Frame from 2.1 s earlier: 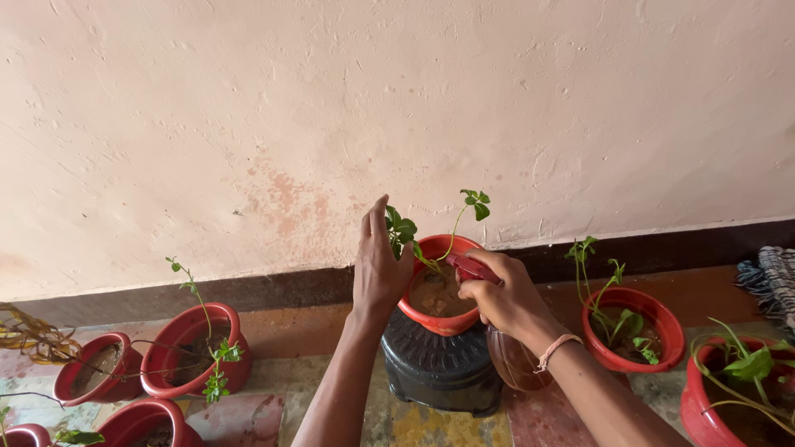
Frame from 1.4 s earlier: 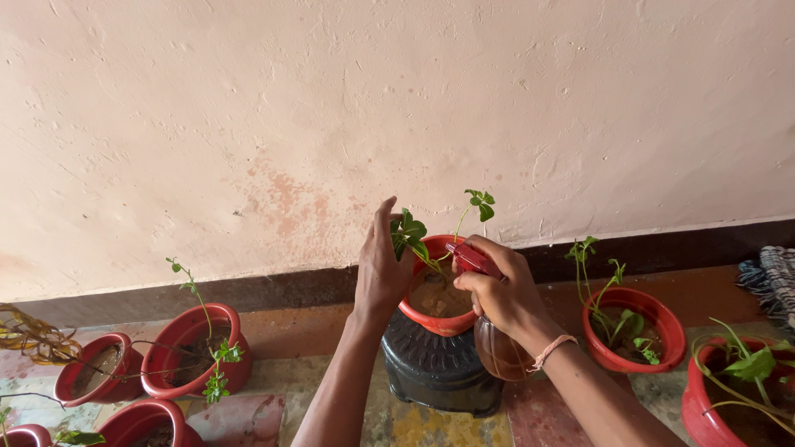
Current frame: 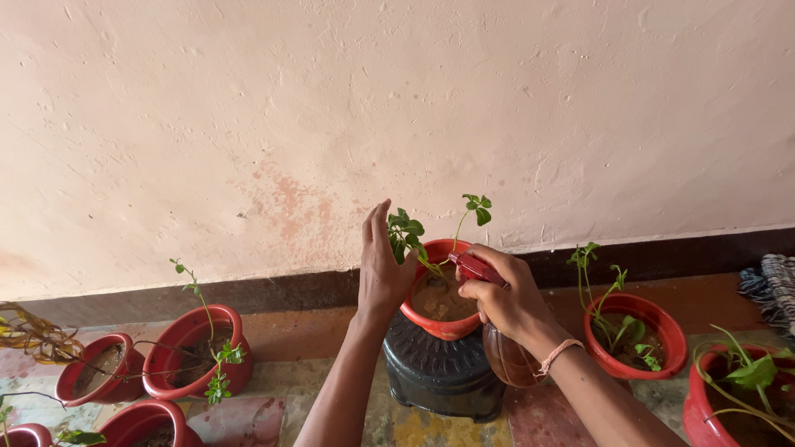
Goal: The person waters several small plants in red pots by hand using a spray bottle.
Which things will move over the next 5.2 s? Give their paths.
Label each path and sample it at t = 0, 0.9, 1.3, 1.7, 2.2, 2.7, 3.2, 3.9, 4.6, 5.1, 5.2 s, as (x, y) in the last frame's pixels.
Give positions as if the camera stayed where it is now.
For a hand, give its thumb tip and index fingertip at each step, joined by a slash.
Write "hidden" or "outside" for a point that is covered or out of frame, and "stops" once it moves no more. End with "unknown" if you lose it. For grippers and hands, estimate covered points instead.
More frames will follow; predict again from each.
left hand: (414, 251)/(384, 200) (405, 246)/(389, 210) (404, 246)/(389, 212) (401, 246)/(385, 213) (401, 246)/(386, 213) (403, 247)/(387, 214) (399, 247)/(385, 215) (402, 247)/(374, 221) (401, 241)/(399, 233) stops
right hand: (466, 287)/(457, 273) (467, 288)/(460, 266) (470, 288)/(469, 258) (465, 292)/(458, 273) (467, 285)/(459, 263) (469, 284)/(462, 274) (464, 288)/(457, 278) (463, 286)/(458, 276) (472, 287)/(466, 277) (469, 286)/(461, 261) (469, 286)/(460, 266)

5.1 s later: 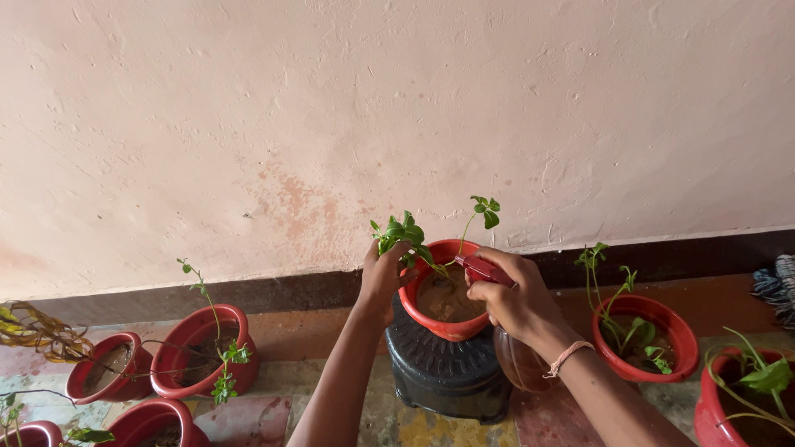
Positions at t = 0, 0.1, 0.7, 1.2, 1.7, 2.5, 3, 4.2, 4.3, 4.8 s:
left hand: (407, 244)/(405, 237) (405, 244)/(405, 236) (403, 243)/(403, 237) (405, 244)/(406, 240) (408, 259)/(404, 244) (404, 257)/(405, 243) (419, 256)/(406, 242) (445, 257)/(460, 220) (451, 254)/(451, 215) (462, 246)/(462, 230)
right hand: (474, 289)/(466, 263) (474, 289)/(465, 268) (476, 290)/(469, 287) (472, 290)/(464, 286) (473, 293)/(466, 286) (475, 291)/(470, 278) (477, 292)/(474, 261) (488, 280)/(489, 274) stops

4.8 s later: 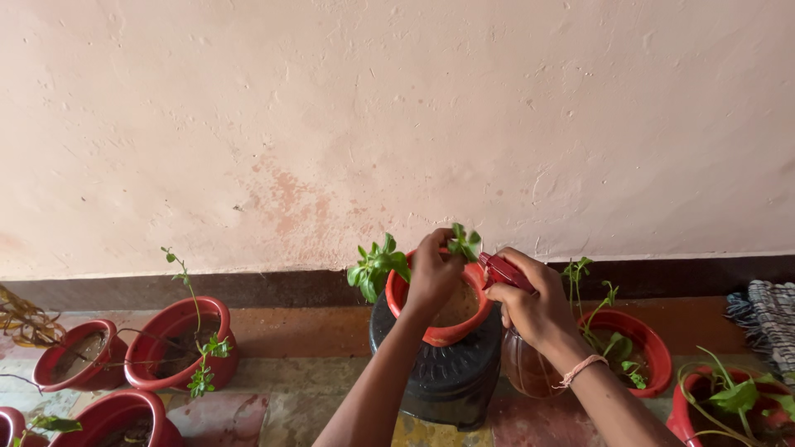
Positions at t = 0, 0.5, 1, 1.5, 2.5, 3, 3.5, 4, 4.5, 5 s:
left hand: (463, 251)/(463, 236) (431, 236)/(442, 209) (422, 222)/(446, 207) (416, 225)/(448, 209) (412, 224)/(444, 208) (412, 224)/(443, 210) (413, 224)/(442, 209) (416, 223)/(447, 209) stops
right hand: (490, 286)/(488, 277) (488, 286)/(488, 272) (494, 282)/(495, 280) (493, 284)/(495, 279) (492, 282)/(491, 275) (492, 283)/(494, 284) (492, 281)/(493, 273) (495, 280)/(491, 278) (494, 282)/(494, 279) (498, 280)/(498, 258)

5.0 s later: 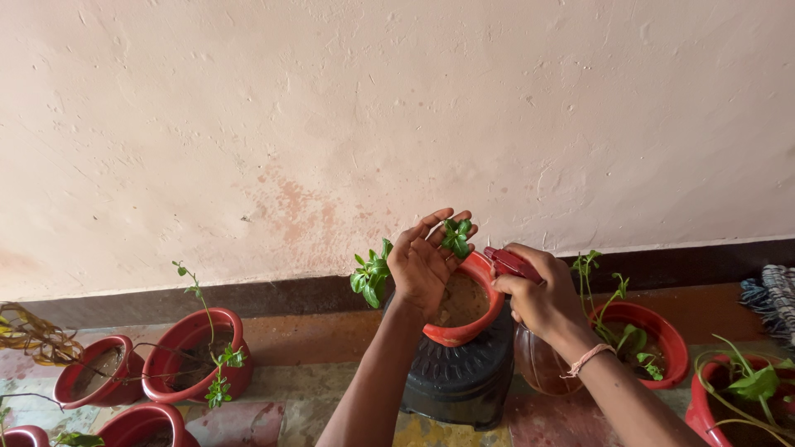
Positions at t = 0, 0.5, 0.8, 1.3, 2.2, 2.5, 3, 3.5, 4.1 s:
left hand: (418, 225)/(449, 210) (418, 225)/(449, 210) (418, 226)/(448, 213) (419, 226)/(450, 211) (447, 241)/(448, 230) stops
right hand: (499, 278)/(499, 256) (503, 274)/(498, 269) (496, 281)/(498, 278) (500, 274)/(499, 273) (495, 283)/(496, 286) (493, 283)/(496, 285) stops

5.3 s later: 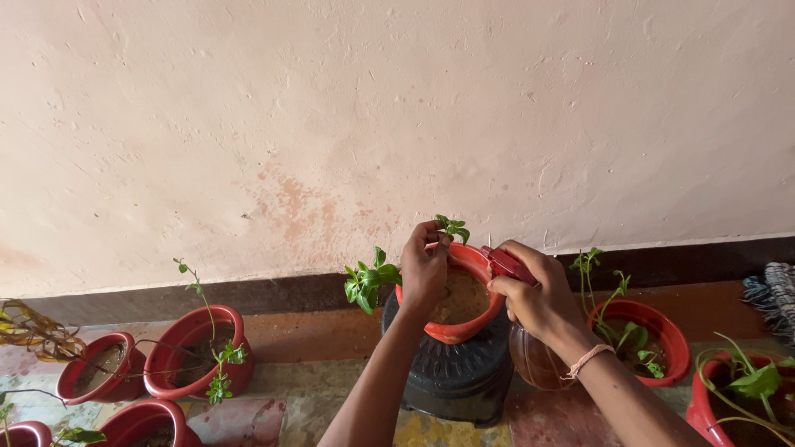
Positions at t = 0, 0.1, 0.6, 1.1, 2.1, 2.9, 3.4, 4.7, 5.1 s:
brown spray bottle with red trigger head: (532, 329) (531, 329) (532, 331) (540, 336) (537, 340) (539, 345) (542, 348) (534, 343) (528, 334)
left hand: (447, 237)/(444, 225) (448, 238)/(444, 225) (447, 243)/(447, 236) (447, 250)/(449, 246) (444, 255)/(445, 254) (445, 255)/(439, 259) (440, 268)/(436, 263) (422, 243)/(416, 241) (414, 238)/(405, 231)
right hand: (494, 280)/(497, 280) (495, 279)/(497, 278) (492, 280)/(494, 280) (498, 285)/(495, 277) (493, 292)/(488, 278) (492, 297)/(487, 276) (490, 301)/(488, 295) (487, 298)/(482, 288) (484, 285)/(484, 282)

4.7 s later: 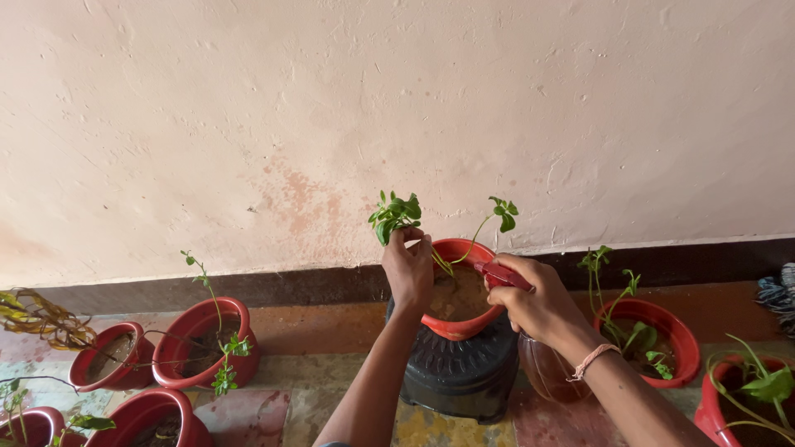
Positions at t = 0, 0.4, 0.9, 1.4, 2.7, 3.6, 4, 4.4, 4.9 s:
brown spray bottle with red trigger head: (539, 341) (533, 333) (530, 332) (525, 331) (525, 326) (525, 327) stops
left hand: (426, 239)/(419, 237) (417, 234)/(409, 226) (414, 233)/(406, 225) (410, 233)/(401, 223) (409, 241)/(399, 219) (415, 236)/(401, 224) (417, 230)/(398, 226) (422, 229)/(398, 218) (411, 239)/(404, 233)

